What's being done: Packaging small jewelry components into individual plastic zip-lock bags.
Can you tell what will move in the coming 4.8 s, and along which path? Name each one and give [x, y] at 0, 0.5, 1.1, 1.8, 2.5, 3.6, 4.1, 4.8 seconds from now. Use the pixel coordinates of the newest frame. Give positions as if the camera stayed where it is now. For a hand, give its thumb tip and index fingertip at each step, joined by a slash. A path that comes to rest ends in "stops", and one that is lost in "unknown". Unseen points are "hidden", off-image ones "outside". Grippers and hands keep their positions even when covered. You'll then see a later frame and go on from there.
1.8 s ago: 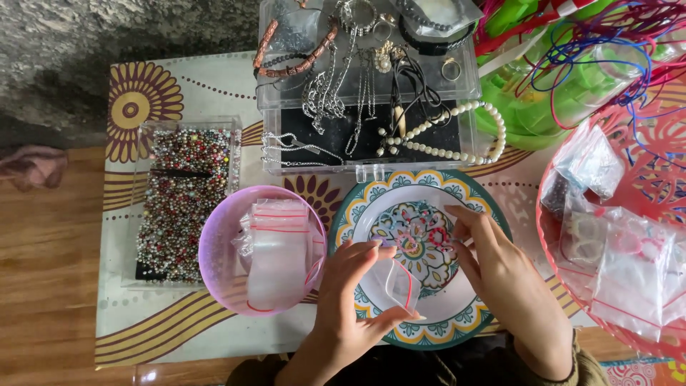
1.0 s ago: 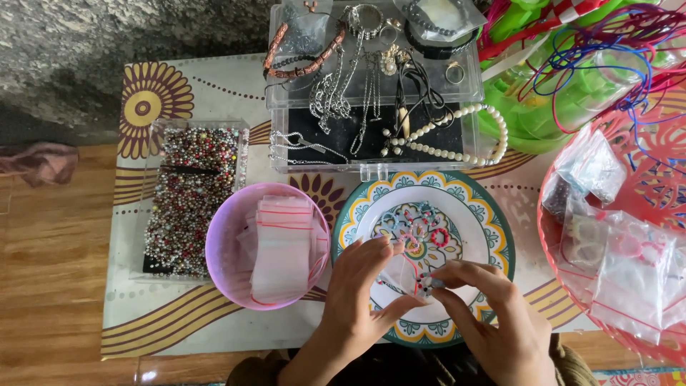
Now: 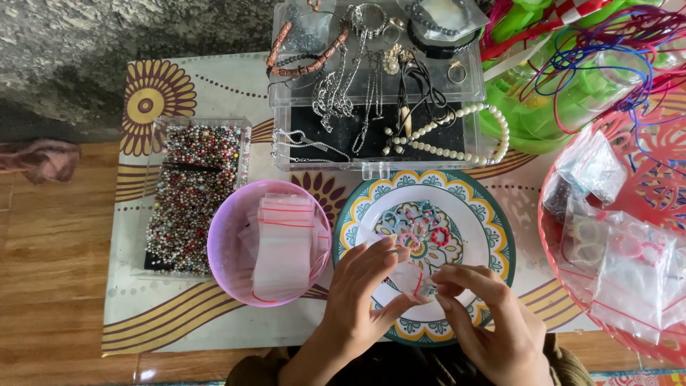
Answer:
small pale blue ring: [426, 288] hidden hidden hidden [395, 269] hidden hidden hidden
small red ring: [441, 237] [441, 237] [442, 237] [424, 287] [448, 271] [426, 282] [423, 291] [418, 282]
left hand: [422, 295]/[394, 257] [425, 294]/[393, 259] [427, 296]/[391, 259] [424, 296]/[393, 262] [405, 299]/[368, 224] [405, 287]/[412, 261] [410, 295]/[418, 255] [419, 299]/[419, 245]
right hand: [439, 296]/[452, 271] [455, 242]/[455, 216] [452, 243]/[451, 217] [433, 298]/[455, 282] [464, 288]/[495, 270] [438, 307]/[452, 262] [437, 301]/[449, 265] [426, 286]/[436, 261]

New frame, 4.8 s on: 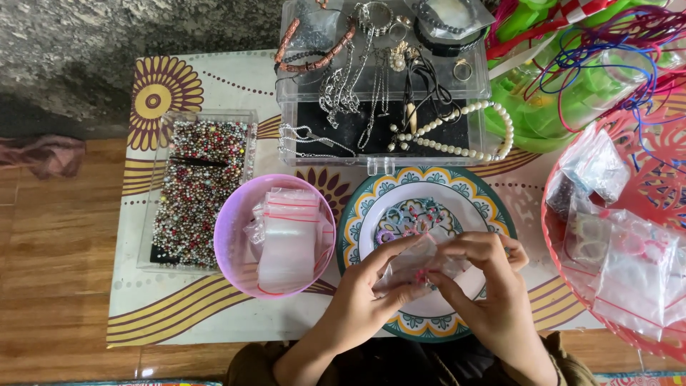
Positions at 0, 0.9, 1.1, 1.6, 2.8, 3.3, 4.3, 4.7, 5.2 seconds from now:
clear zip-lock bag with red seal: [418, 266] [422, 273] [419, 275] [418, 271] [417, 270] [417, 265] [373, 267] [389, 278] [415, 245]
small red ring: [421, 278] [399, 283] [394, 283] [399, 273] hidden [414, 254] [409, 286] [407, 298] hidden
left hand: [423, 294]/[423, 241] [421, 295]/[420, 236] [421, 297]/[420, 235] [422, 290]/[416, 231] [449, 285]/[409, 233] [444, 280]/[411, 229] [382, 289]/[383, 223] [357, 275]/[433, 240] [430, 280]/[428, 254]
right hand: [429, 282]/[439, 257] [432, 300]/[427, 255] [436, 294]/[426, 262] [447, 287]/[438, 254] [431, 289]/[431, 251] [442, 289]/[438, 269] [444, 235]/[438, 205] [419, 299]/[418, 285] [438, 285]/[442, 270]

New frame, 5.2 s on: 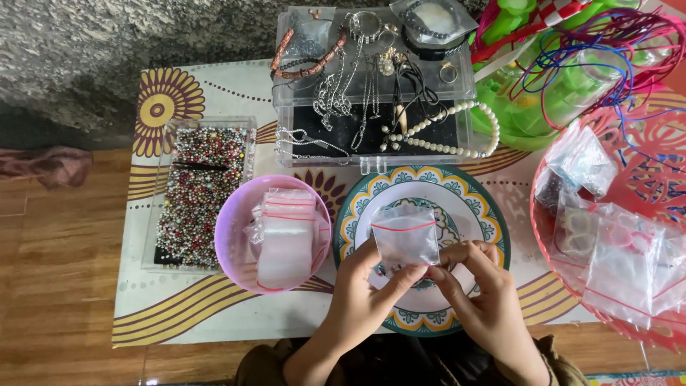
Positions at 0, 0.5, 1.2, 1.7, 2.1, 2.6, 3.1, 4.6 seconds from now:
clear zip-lock bag with red seal: [406, 240] [417, 244] [420, 255] [436, 262] [438, 266] [438, 265] [436, 269] [433, 273]
left hand: [419, 271]/[418, 247] [415, 270]/[409, 258] [413, 266]/[404, 260] [413, 267]/[406, 261] [414, 270]/[407, 264] [416, 274]/[398, 235] [415, 274]/[398, 238] [419, 276]/[407, 241]
right hand: [431, 279]/[434, 264] [436, 276]/[439, 264] [426, 284]/[437, 268] [449, 271]/[451, 263] [456, 272]/[457, 266] [461, 271]/[463, 267] [456, 276]/[457, 269] [440, 281]/[446, 275]

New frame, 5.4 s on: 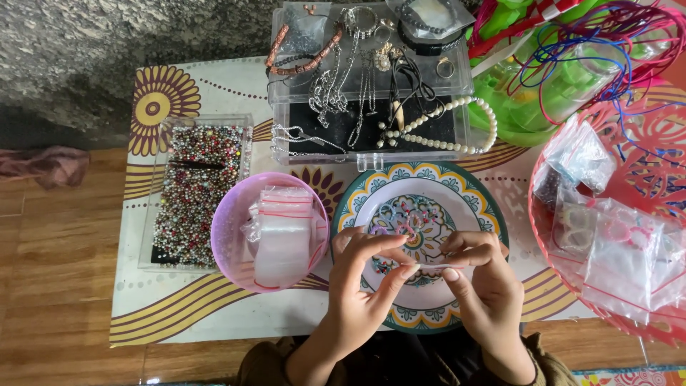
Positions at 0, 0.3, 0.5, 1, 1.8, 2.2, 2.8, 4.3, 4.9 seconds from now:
clear zip-lock bag with red seal: [432, 267] [430, 271] [429, 270] [422, 266] [423, 271] [424, 265] [447, 256] [576, 255] [621, 250]
small red ring: hidden hidden hidden hidden hidden hidden [454, 307] [671, 243] outside
left hand: [413, 267]/[403, 238] [422, 277]/[411, 241] [420, 274]/[411, 241] [409, 271]/[397, 245] [405, 269]/[390, 243] [410, 271]/[396, 245] [434, 298]/[427, 254] [682, 346]/[638, 262] [565, 325]/[552, 253]
right hand: [441, 272]/[447, 267] [436, 276]/[440, 273] [433, 280]/[437, 273] [428, 281]/[439, 284] [435, 275]/[446, 270] [441, 271]/[451, 267] [508, 300]/[537, 249] [659, 300]/[665, 267] [610, 299]/[615, 272]

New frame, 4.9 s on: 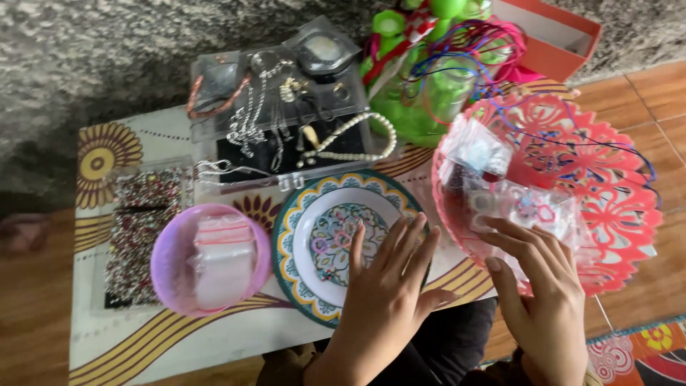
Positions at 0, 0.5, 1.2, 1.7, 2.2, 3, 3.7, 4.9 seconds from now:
clear zip-lock bag with red seal: [224, 265] [224, 265] [218, 242] [216, 260] [280, 250] [243, 258] [220, 253] [290, 245]
clear zip-lock bag with red seal: hidden hidden hidden hidden [262, 265] [208, 281] [191, 239] [201, 243]
left hand: [455, 293]/[433, 232] [275, 313]/[243, 273] [233, 280]/[229, 262] [197, 288]/[194, 245] [209, 291]/[209, 259] [188, 309]/[183, 264] [171, 303]/[171, 278] [186, 269]/[139, 240]
right hand: [484, 262]/[482, 238] [297, 299]/[287, 264] [249, 275]/[240, 251] [253, 271]/[240, 247] [295, 273]/[299, 233] [263, 283]/[243, 276] [217, 283]/[211, 275] [302, 239]/[312, 238]

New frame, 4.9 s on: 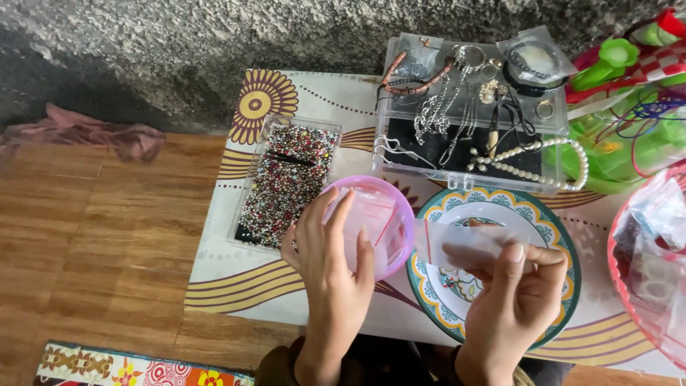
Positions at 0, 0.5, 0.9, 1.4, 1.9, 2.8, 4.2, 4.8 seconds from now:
clear zip-lock bag with red seal: [472, 247] [528, 287] [522, 295] [508, 274] [520, 289] [521, 300] [472, 268] [476, 269]
left hand: [367, 235]/[350, 195] [541, 363]/[522, 252] [565, 356]/[537, 251] [520, 300]/[518, 247] [511, 291]/[542, 259] [525, 315]/[549, 282] [498, 302]/[468, 241] [498, 298]/[478, 240]
right hand: [518, 250]/[519, 251] [567, 279]/[556, 276] [550, 287]/[542, 263] [545, 314]/[555, 286] [521, 300]/[541, 273] [528, 303]/[545, 274] [509, 243]/[506, 226] [513, 256]/[520, 241]

